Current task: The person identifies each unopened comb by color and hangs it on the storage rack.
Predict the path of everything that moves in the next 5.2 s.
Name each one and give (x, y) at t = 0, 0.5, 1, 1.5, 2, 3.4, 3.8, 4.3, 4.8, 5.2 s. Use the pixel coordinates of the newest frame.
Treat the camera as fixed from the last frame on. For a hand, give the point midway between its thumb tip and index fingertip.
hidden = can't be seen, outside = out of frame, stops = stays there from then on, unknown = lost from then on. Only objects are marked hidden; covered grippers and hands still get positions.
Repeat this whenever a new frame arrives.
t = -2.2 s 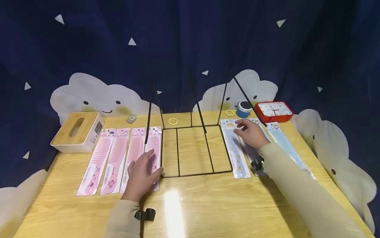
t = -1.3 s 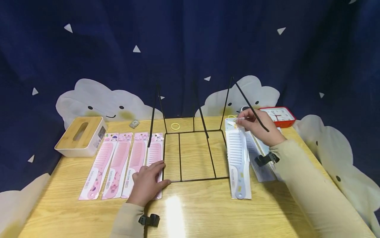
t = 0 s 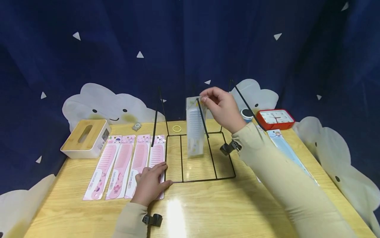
pale blue wide-tooth packaged comb: (195, 127) (194, 115) (192, 110) (192, 110) (192, 110) (192, 110) (192, 110) hidden hidden hidden
pale blue wide-tooth packaged comb: (254, 157) (254, 157) (254, 157) (253, 153) (251, 154) (206, 156) (198, 122) (196, 117) stops
right hand: (203, 98) (202, 86) (242, 124) (248, 129) (243, 124) (210, 123) (202, 96) (202, 90) (234, 109) (258, 128)

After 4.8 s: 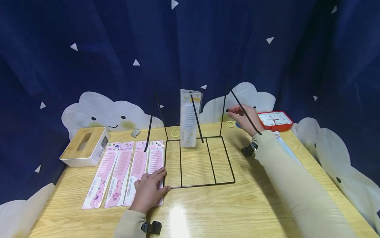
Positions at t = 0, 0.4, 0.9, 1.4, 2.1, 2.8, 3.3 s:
blue fine-tooth packaged comb: hidden (265, 155) (265, 160) (266, 169) (222, 178) (203, 177) (200, 167)
right hand: (231, 112) (256, 130) (256, 136) (262, 140) (226, 141) (207, 145) (203, 133)

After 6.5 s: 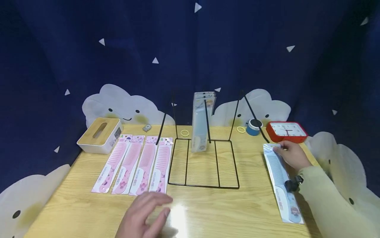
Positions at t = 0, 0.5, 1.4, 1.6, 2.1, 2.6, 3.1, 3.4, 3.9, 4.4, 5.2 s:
blue fine-tooth packaged comb: (281, 182) (226, 183) (203, 152) (201, 133) (199, 132) stops
pink wide-tooth packaged comb: (161, 165) (161, 165) (161, 165) (161, 165) (161, 165) (161, 165) (161, 165) (161, 165) (161, 165) (161, 169) (157, 180)
right hand: (277, 150) (233, 151) (211, 124) (209, 111) (210, 108) (229, 151) (231, 174) stops

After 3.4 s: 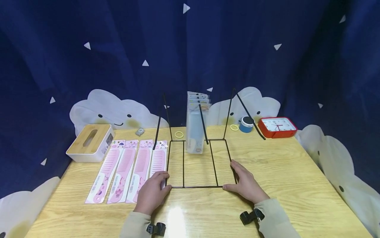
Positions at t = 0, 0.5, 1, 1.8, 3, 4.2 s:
pink wide-tooth packaged comb: (159, 165) (159, 165) (159, 173) (156, 185) (167, 159) (170, 124)
left hand: (172, 180) (170, 176) (160, 143) (156, 145) (159, 121) (150, 137)

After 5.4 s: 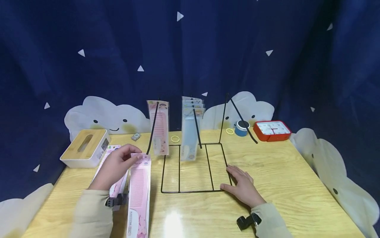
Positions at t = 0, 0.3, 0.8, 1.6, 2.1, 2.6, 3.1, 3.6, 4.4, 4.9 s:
pink fine-tooth packaged comb: (139, 196) (147, 191) (154, 181) (155, 176) (158, 152) (161, 134) stops
pink fine-tooth packaged comb: (120, 184) (120, 184) (120, 184) (120, 184) (120, 184) (120, 184) (120, 184) (130, 183) (139, 208) (141, 203)
left hand: (143, 155) (143, 166) (148, 151) (150, 149) (156, 122) (157, 105) (136, 137) (136, 160) (143, 175) (140, 166)

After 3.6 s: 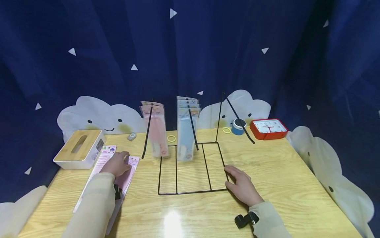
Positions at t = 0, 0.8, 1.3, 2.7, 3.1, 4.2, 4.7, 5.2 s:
pink fine-tooth packaged comb: (124, 185) (134, 211) (135, 207) (150, 167) (157, 140) (157, 136) stops
pink wide-tooth packaged comb: (95, 175) (95, 175) (95, 175) (95, 175) (95, 175) (108, 169) (114, 187) (134, 205)
left hand: (132, 161) (138, 176) (134, 167) (144, 140) (149, 117) (113, 157) (120, 161) (128, 167)

